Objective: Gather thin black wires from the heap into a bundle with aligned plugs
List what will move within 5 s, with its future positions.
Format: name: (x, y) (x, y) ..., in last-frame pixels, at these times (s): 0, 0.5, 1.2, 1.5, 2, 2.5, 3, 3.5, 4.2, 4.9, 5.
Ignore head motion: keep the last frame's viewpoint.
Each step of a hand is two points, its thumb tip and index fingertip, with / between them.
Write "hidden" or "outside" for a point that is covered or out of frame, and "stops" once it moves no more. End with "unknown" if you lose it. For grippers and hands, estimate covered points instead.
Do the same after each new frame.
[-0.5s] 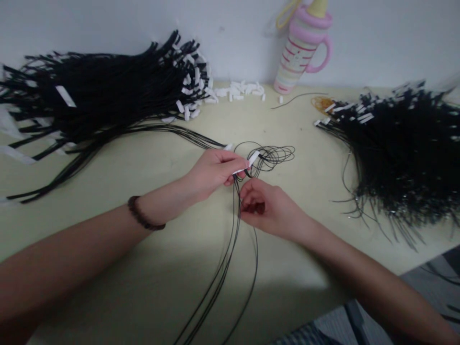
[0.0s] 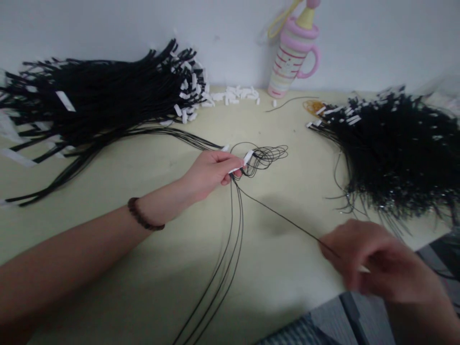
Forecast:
black wire harness with white plugs: (246, 164) (246, 163) (246, 161) (246, 162) (243, 151) (242, 146) (242, 147) stops
left hand: (246, 162)/(245, 169) (245, 161)/(245, 167) (245, 161)/(245, 167) (245, 161)/(244, 169) (241, 147)/(239, 157) (239, 139)/(239, 150) (242, 142)/(240, 153) (244, 142)/(242, 153) (244, 145)/(245, 151) stops

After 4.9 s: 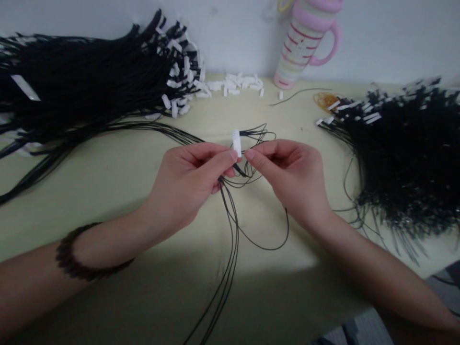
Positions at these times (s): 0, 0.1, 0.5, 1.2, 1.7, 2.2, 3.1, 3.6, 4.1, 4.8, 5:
black wire harness with white plugs: (238, 157) (238, 157) (237, 162) (226, 144) (248, 202) (245, 178) (238, 173) (234, 173) (234, 171) (233, 163) (230, 157)
left hand: (240, 152)/(241, 160) (240, 153)/(241, 160) (238, 159)/(238, 171) (219, 142)/(221, 151) (238, 215)/(238, 223) (240, 179)/(239, 188) (235, 174)/(235, 182) (236, 172)/(237, 179) (236, 168)/(235, 176) (233, 161)/(229, 169) (230, 155)/(226, 162)
right hand: (245, 151)/(248, 159) (246, 152)/(247, 159) (244, 159)/(245, 168) (261, 175)/(255, 175) (273, 144)/(269, 137) (229, 203)/(226, 206) (229, 206)/(227, 207) (346, 249)/(338, 243) (455, 199)/(458, 201) (246, 173)/(236, 173) (243, 161)/(235, 158)

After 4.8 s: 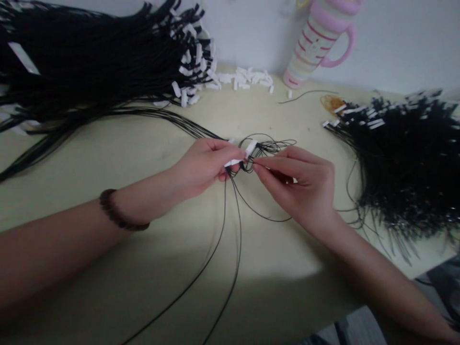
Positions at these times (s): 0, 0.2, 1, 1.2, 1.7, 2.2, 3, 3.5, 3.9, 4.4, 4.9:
right hand: (263, 166)/(252, 166) (260, 154)/(251, 151) (259, 154)/(257, 161) (258, 154)/(256, 162) (258, 157)/(256, 161) (258, 154)/(257, 158) (258, 153)/(258, 159) (258, 153)/(259, 158) (258, 153)/(258, 160) (257, 154)/(258, 159) (255, 157)/(257, 162)

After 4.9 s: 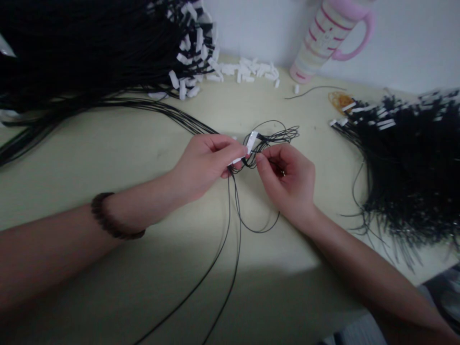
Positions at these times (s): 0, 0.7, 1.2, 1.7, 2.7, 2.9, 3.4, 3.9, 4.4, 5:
black wire harness with white plugs: (251, 151) (250, 151) (250, 150) (249, 152) (251, 154) (252, 154) (252, 155) (252, 157) (234, 106) (259, 175)
left hand: (248, 151)/(247, 158) (249, 151)/(248, 159) (248, 150)/(248, 156) (249, 149)/(247, 156) (251, 151)/(248, 156) (252, 151)/(248, 156) (252, 154)/(250, 159) (253, 160)/(248, 168) (234, 100)/(230, 108) (251, 183)/(246, 188)
right hand: (260, 159)/(261, 165) (259, 160)/(260, 165) (260, 158)/(260, 163) (261, 158)/(260, 163) (264, 159)/(262, 165) (263, 160)/(262, 166) (264, 158)/(261, 165) (262, 161)/(256, 167) (274, 148)/(259, 153) (327, 119)/(333, 112)

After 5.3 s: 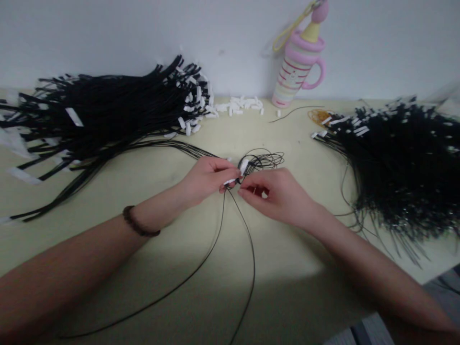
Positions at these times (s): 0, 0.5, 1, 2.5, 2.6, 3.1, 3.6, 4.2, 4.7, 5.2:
black wire harness with white plugs: (243, 173) (237, 168) stops
left hand: (242, 173)/(238, 183) (239, 166)/(240, 173) (238, 164)/(238, 171) stops
right hand: (243, 194)/(243, 200) (315, 156)/(320, 157) (420, 104)/(368, 143) (375, 93)/(357, 88) (319, 127)/(315, 119) (265, 162)/(267, 161) (256, 175)/(257, 173) (261, 170)/(252, 173) (257, 171)/(244, 167) (254, 170)/(251, 173)

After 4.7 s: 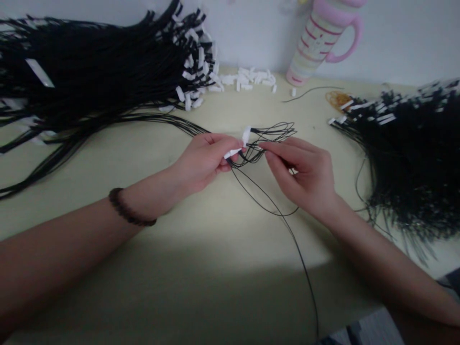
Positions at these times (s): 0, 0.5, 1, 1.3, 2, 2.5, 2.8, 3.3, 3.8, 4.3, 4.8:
black wire harness with white plugs: (245, 147) (246, 147) (247, 148) (247, 148) (247, 148) (247, 148) (247, 149) (248, 151) (251, 155) (235, 122) (255, 164)
left hand: (245, 145)/(243, 151) (246, 146)/(245, 152) (246, 147)/(245, 154) (246, 146)/(245, 155) (246, 146)/(246, 153) (246, 146)/(246, 153) (246, 147)/(245, 155) (246, 150)/(247, 158) (248, 157)/(247, 167) (233, 116)/(222, 120) (251, 166)/(248, 173)
right hand: (272, 156)/(256, 151) (267, 155)/(263, 159) (265, 157)/(261, 161) (265, 158)/(260, 161) (264, 157)/(259, 161) (263, 157)/(258, 160) (261, 156)/(258, 159) (261, 157)/(258, 160) (258, 163)/(254, 164) (267, 169)/(263, 170) (290, 142)/(294, 118)

